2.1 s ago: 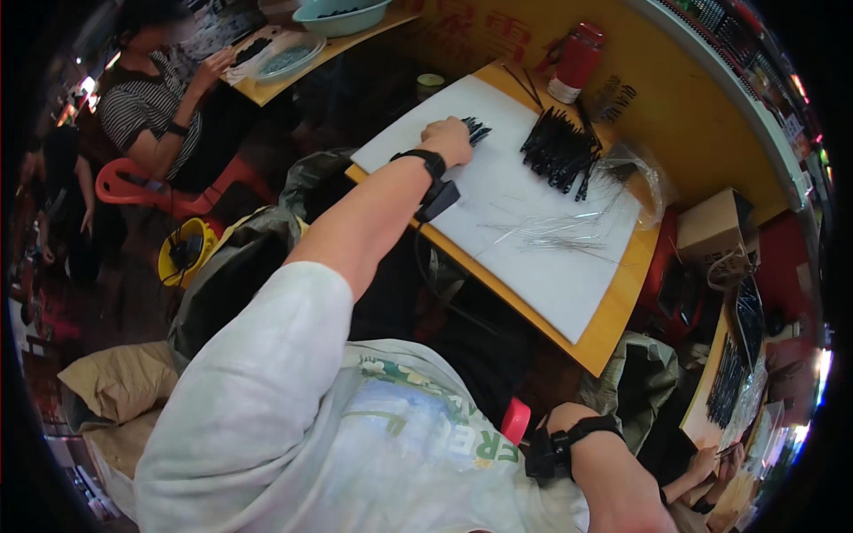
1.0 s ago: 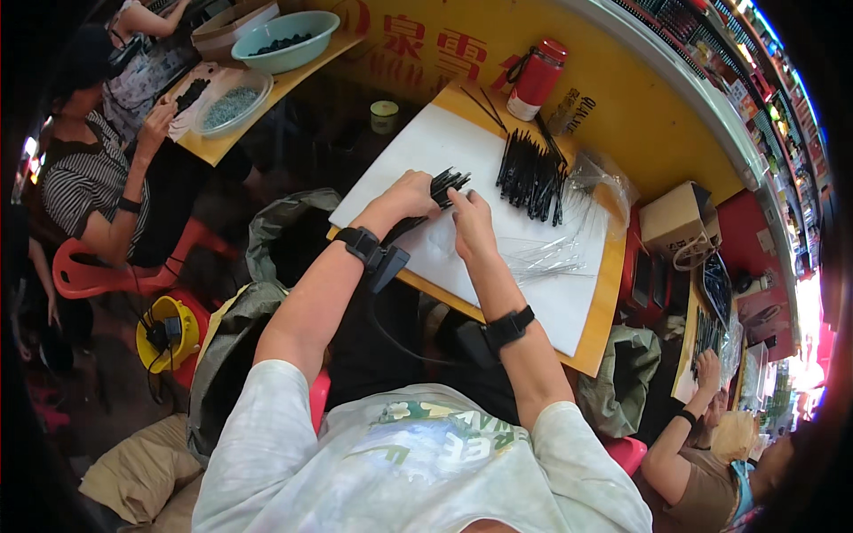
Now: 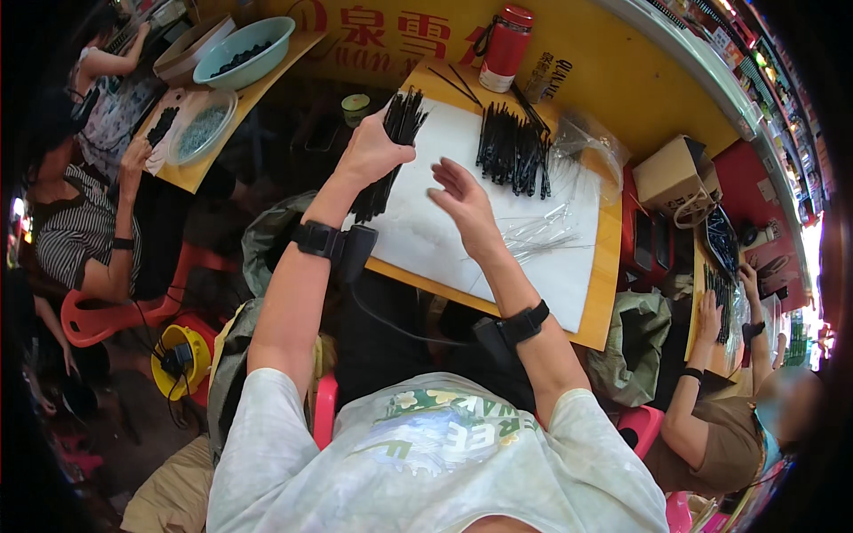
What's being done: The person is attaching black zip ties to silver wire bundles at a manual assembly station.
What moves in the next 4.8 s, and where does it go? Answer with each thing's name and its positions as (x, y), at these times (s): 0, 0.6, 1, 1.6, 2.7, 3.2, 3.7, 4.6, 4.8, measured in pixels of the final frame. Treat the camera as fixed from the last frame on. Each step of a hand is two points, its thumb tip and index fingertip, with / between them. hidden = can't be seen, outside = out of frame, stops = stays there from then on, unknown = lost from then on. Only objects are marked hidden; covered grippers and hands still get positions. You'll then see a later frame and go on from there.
bundle of black ties: (388, 153) (384, 163) (373, 157) (247, 216) hidden hidden hidden hidden hidden
left hand: (411, 149)/(404, 131) (407, 182)/(401, 161) (394, 165)/(387, 162) (239, 193)/(243, 196) (316, 231)/(310, 237) (308, 224)/(298, 236) (282, 233)/(281, 244) (356, 124)/(354, 148) (429, 170)/(430, 188)
right hand: (428, 192)/(443, 160) (376, 210)/(402, 147) (373, 216)/(398, 143) (469, 371)/(469, 365) (480, 370)/(479, 359) (485, 378)/(490, 377) (457, 365)/(451, 356) (538, 269)/(530, 256) (537, 203)/(530, 199)

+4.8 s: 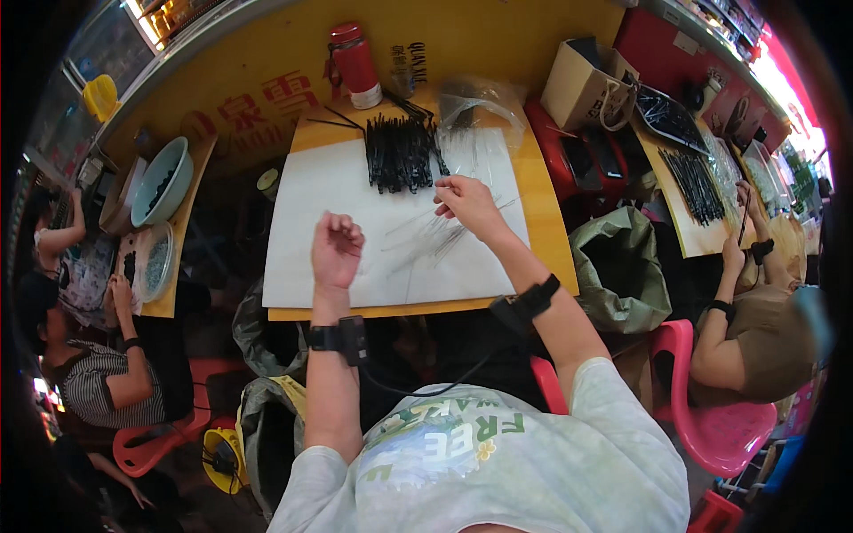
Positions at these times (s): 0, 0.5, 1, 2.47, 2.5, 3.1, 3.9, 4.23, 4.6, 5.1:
black two-armed hinged tie: (440, 157) (430, 174) (385, 243) (371, 260) (372, 258) (370, 261) (382, 286) stops
thin silver wire: hidden hidden hidden (438, 207) (439, 206) (408, 266) (404, 282) stops
left hand: (326, 213)/(333, 228) (337, 263)/(343, 278) (374, 252)/(396, 248) (356, 295)/(360, 291) (357, 295)/(361, 291) (371, 282)/(377, 282) (378, 287)/(383, 283) stops
right hand: (439, 188)/(435, 187) (427, 188)/(431, 185) (402, 276)/(395, 265) (452, 185)/(454, 182) (454, 184)/(456, 181) (418, 237)/(420, 236) (412, 249)/(416, 248) (412, 251)/(415, 254) (410, 253)/(412, 255) (416, 249)/(418, 251)

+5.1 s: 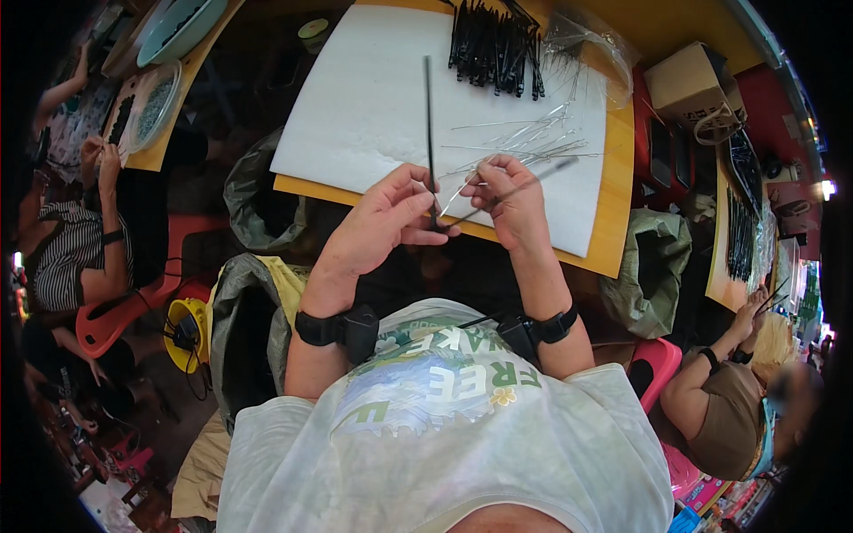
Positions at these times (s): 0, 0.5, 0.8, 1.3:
black two-armed hinged tie: (435, 189) (424, 185) (439, 190) (450, 197)
thin silver wire: (457, 193) (468, 150) hidden hidden
left hand: (431, 198)/(441, 189) (432, 194)/(434, 193) (444, 206)/(445, 204) (451, 216)/(453, 215)
right hand: (483, 162)/(483, 164) (503, 163)/(492, 150) (492, 174)/(484, 166) (487, 176)/(487, 172)

